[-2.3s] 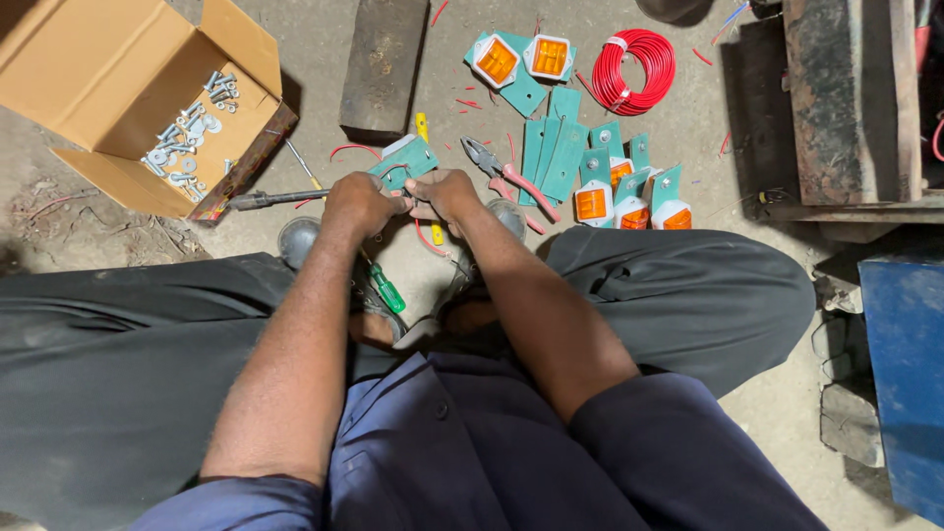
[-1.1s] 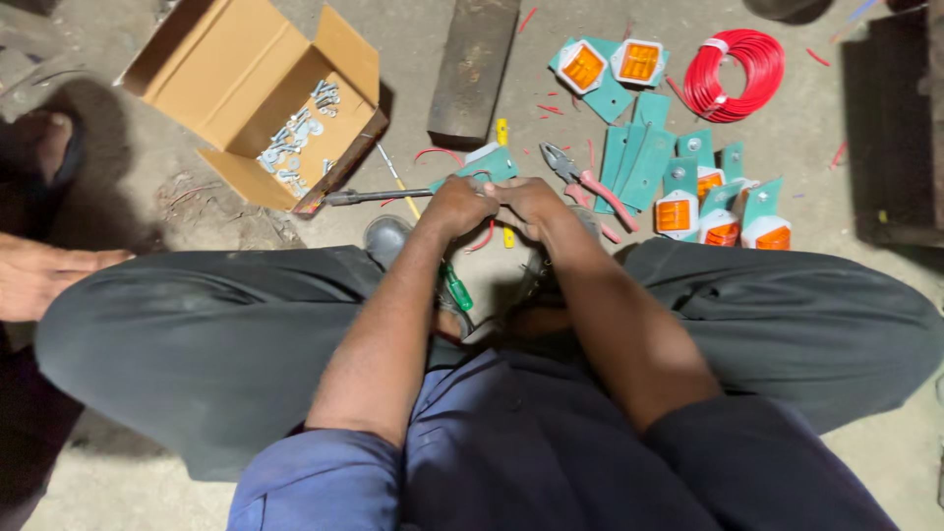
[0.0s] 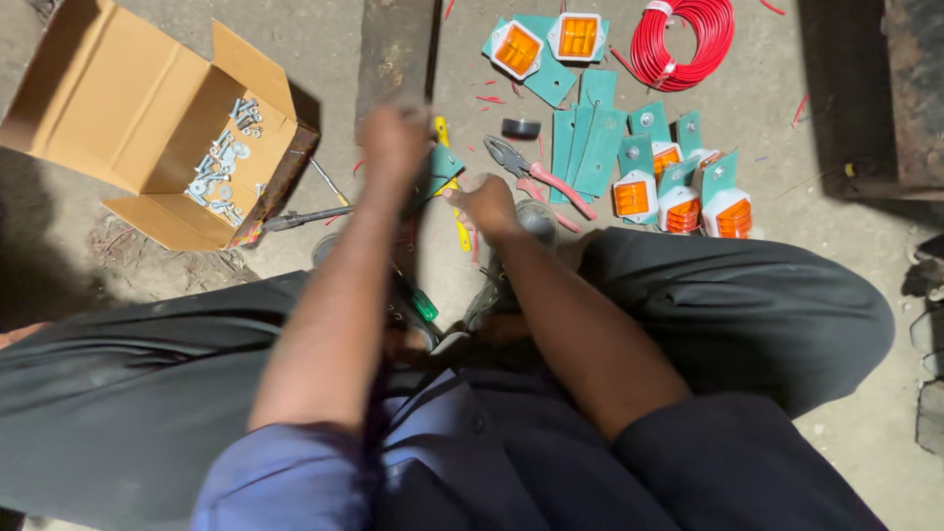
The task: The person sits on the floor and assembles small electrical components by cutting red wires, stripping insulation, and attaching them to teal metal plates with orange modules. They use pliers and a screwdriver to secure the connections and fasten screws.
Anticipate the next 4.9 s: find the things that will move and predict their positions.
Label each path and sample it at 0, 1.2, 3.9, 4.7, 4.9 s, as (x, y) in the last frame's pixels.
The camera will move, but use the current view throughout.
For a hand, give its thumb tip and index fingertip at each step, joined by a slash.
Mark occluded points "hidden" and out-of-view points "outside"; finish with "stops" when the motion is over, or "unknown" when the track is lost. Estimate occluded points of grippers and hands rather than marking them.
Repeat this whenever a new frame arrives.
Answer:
teal plate with orange lamp and red lead: (438, 171) (451, 162) (474, 161) (493, 194) (497, 201)
T-shaped socket wrench with yellow handle: (348, 211) (323, 152) hidden hidden hidden
left hand: (432, 114)/(420, 101) (306, 158)/(307, 142) (442, 172)/(442, 159) (252, 142)/(254, 144) (282, 146)/(276, 158)
right hand: (438, 190)/(459, 185) (488, 142)/(497, 125) unknown

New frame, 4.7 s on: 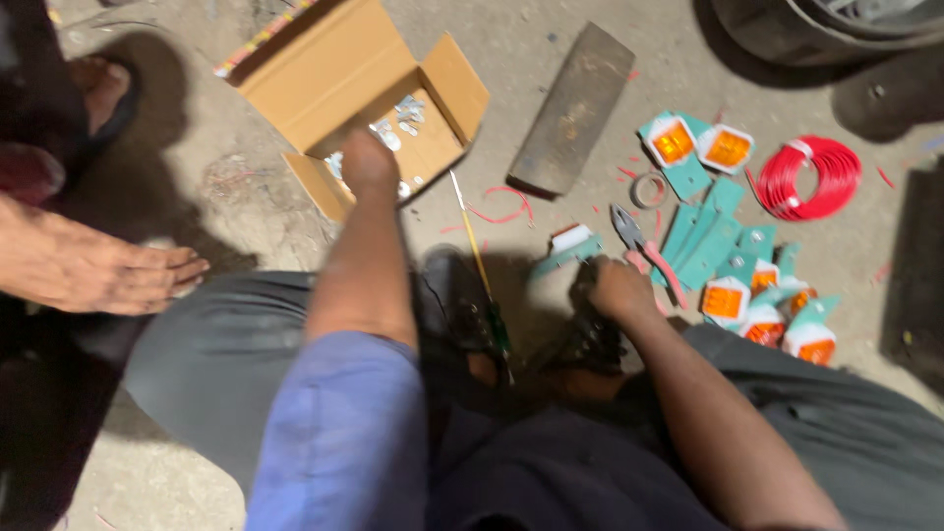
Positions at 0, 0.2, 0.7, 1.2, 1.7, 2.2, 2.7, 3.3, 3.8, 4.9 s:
left hand: (373, 132)/(372, 134) (396, 144)/(385, 152) (403, 152)/(390, 160) (404, 150)/(390, 151) (381, 138)/(376, 138) (365, 137)/(363, 142) (380, 131)/(381, 137) (386, 135)/(394, 136) (415, 135)/(406, 143) (597, 226)/(582, 209)
right hand: (582, 285)/(598, 265) (583, 280)/(598, 265) (581, 278)/(592, 271) (578, 276)/(589, 272) (571, 268)/(581, 265) (571, 267)/(581, 264) (574, 267)/(583, 264) (577, 266)/(586, 263) (577, 267)/(587, 266) (615, 193)/(578, 195)

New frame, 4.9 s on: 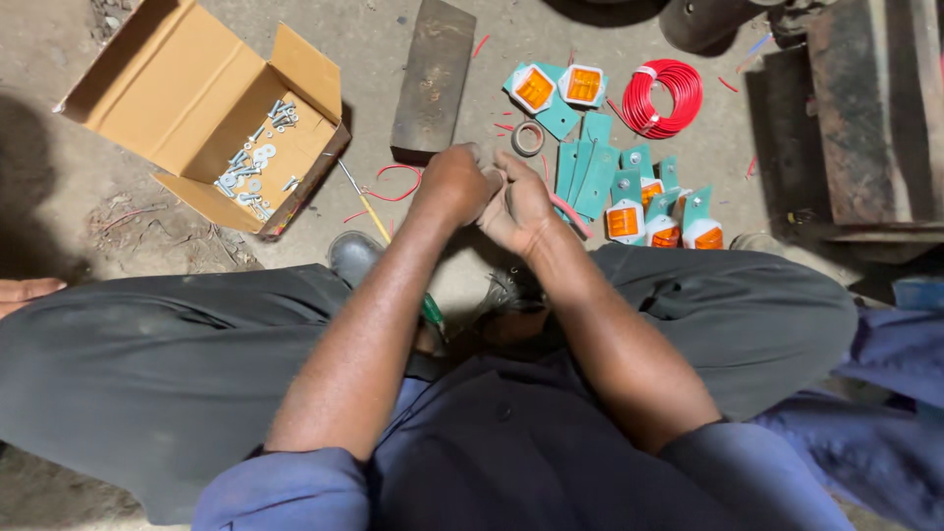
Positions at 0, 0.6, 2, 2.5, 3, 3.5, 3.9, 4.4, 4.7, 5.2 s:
teal plate with orange lamp and red lead: hidden hidden hidden hidden hidden (459, 221) (459, 221) (475, 211) (470, 209) (483, 157)
small silver bolt: hidden (481, 181) (478, 176) (486, 176) (475, 179) (459, 174) (457, 170) hidden hidden hidden
left hand: (493, 180)/(478, 169) (475, 186)/(469, 171) (471, 162)/(461, 150) (482, 176)/(477, 163) (460, 173)/(465, 175) (448, 165)/(453, 165) (445, 168)/(445, 163) (464, 231)/(447, 220) (469, 217)/(455, 218) (450, 158)/(458, 161)
right hand: (499, 144)/(467, 154) (488, 160)/(466, 164) (494, 163)/(471, 155) (499, 161)/(459, 143) (493, 157)/(462, 156) (466, 173)/(471, 164) (495, 181)/(498, 188) (497, 236)/(509, 235) (489, 202)/(488, 200) (497, 178)/(487, 132)

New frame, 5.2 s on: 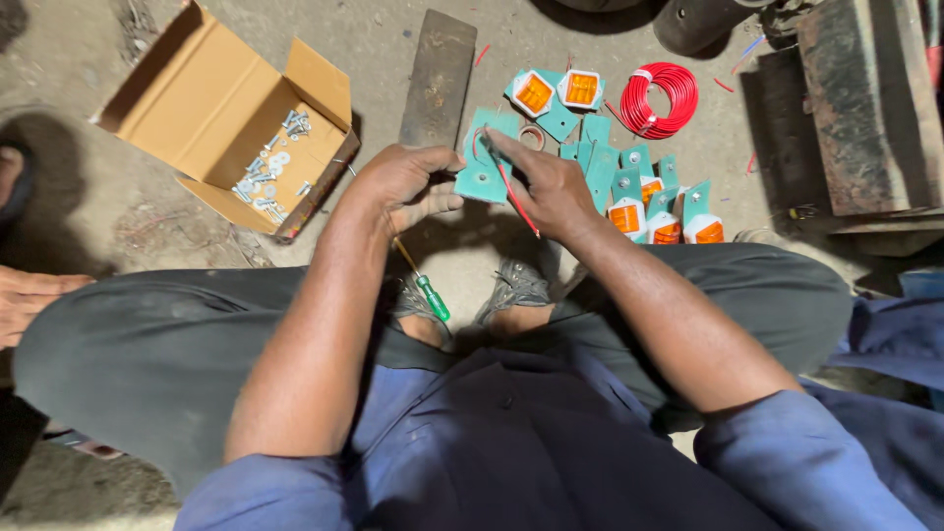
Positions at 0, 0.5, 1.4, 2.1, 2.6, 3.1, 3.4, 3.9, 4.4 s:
teal plate with orange lamp and red lead: (487, 155) (497, 167) (461, 194) (401, 134) (404, 151) (439, 173) (443, 175) (436, 183) (438, 191)
small silver bolt: hidden (450, 162) (452, 153) (381, 76) (398, 97) (448, 140) (451, 140) (428, 138) (422, 144)
silver flat washer: hidden hidden hidden (470, 244) (516, 179) hidden hidden hidden hidden
left hand: (456, 159)/(464, 163) (446, 144)/(453, 143) (461, 162)/(440, 156) (389, 115)/(367, 84) (399, 131)/(387, 104) (446, 171)/(426, 137) (446, 171)/(429, 138) (438, 154)/(418, 142) (439, 155)/(426, 154)
right hand: (501, 178)/(491, 134) (510, 162)/(520, 160) (463, 190)/(470, 185) (472, 202)/(445, 210) (517, 130)/(493, 127) (474, 152)/(466, 162) (472, 157)/(462, 173) (455, 189)/(444, 162) (452, 192)/(445, 183)

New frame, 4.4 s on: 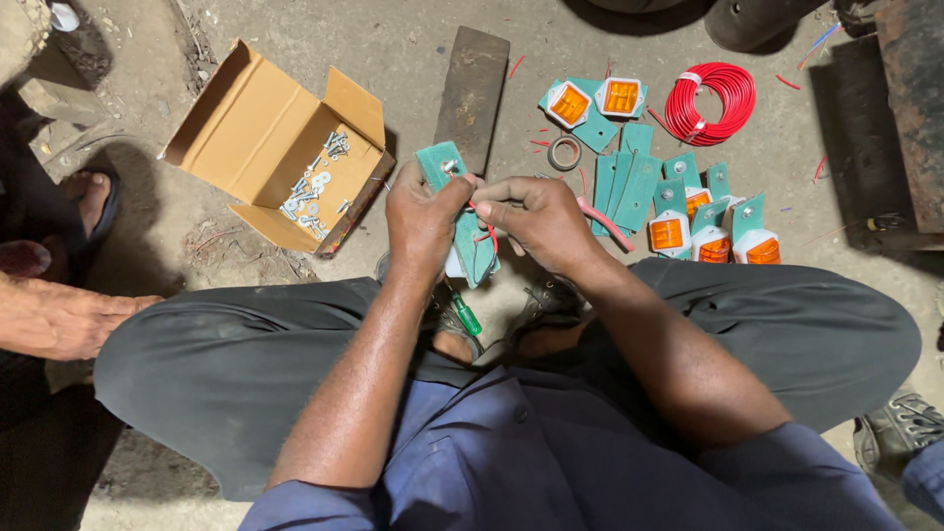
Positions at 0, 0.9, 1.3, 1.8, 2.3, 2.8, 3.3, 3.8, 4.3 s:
teal plate with orange lamp and red lead: (463, 218) (481, 237) (488, 240) (493, 243) (505, 234) (503, 232) (507, 215) (512, 214) (505, 207)
small silver bolt: (450, 167) (487, 184) (498, 188) (504, 195) (504, 189) (503, 184) (507, 185) (511, 185) (515, 186)
silver flat washer: hidden (535, 164) (509, 188) (504, 196) (503, 190) stops
left hand: (466, 177)/(455, 175) (490, 202)/(497, 185) (502, 208)/(503, 194) (507, 211)/(500, 204) (519, 208)/(506, 191) (512, 206)/(502, 196) (518, 212)/(498, 196) stops
right hand: (480, 213)/(474, 204) (537, 162)/(523, 160) (515, 188)/(511, 182) (510, 196)/(511, 183) (511, 192)/(516, 182) (540, 181)/(530, 167) (514, 204)/(519, 186) (519, 187)/(545, 191) (506, 215)/(536, 207)

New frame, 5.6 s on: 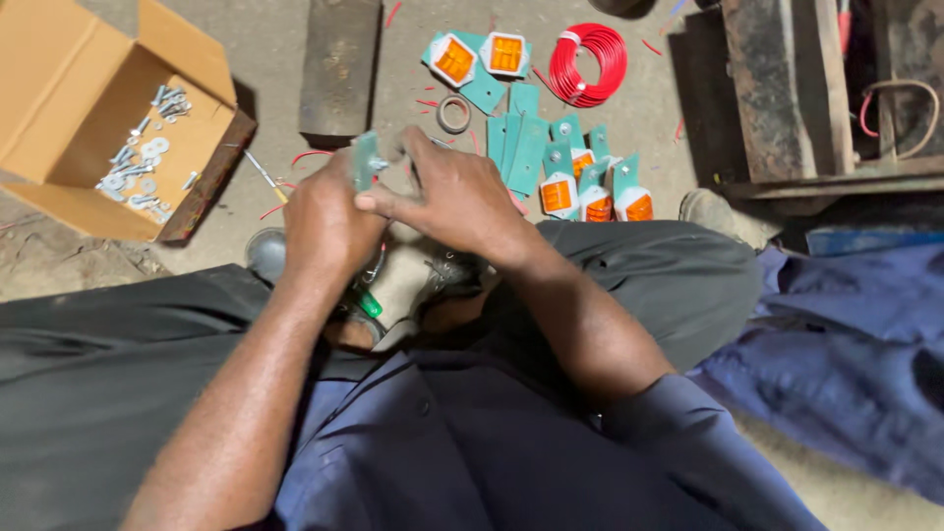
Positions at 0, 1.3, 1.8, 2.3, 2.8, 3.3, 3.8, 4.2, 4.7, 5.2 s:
teal plate with orange lamp and red lead: (366, 184) (627, 173) (595, 196) stops
teal plate with orange lamp: (462, 69) (462, 69) (462, 69) (454, 59) (462, 56) (362, 189) (370, 211) (374, 216) stops
short red wire piece: (310, 153) (310, 153) (310, 153) (310, 153) (310, 153) (310, 153) (310, 153) (319, 155) (336, 143) (319, 158)
left hand: (375, 189)/(364, 159) (271, 145)/(255, 128) (174, 107)/(155, 93) (310, 220)/(298, 215) (363, 153)/(358, 151) (379, 182)/(351, 179) (384, 205)/(352, 198) (340, 184)/(335, 178) (321, 150)/(324, 143) (392, 216)/(391, 219)
right hand: (366, 207)/(399, 176) (599, 195)/(612, 168) (653, 122)/(660, 90) (462, 92)/(463, 21) (485, 41)/(460, 28) (407, 153)/(395, 159) (388, 194)/(398, 204) (388, 201)/(389, 211) (392, 197)/(384, 200) (399, 210)/(392, 211)

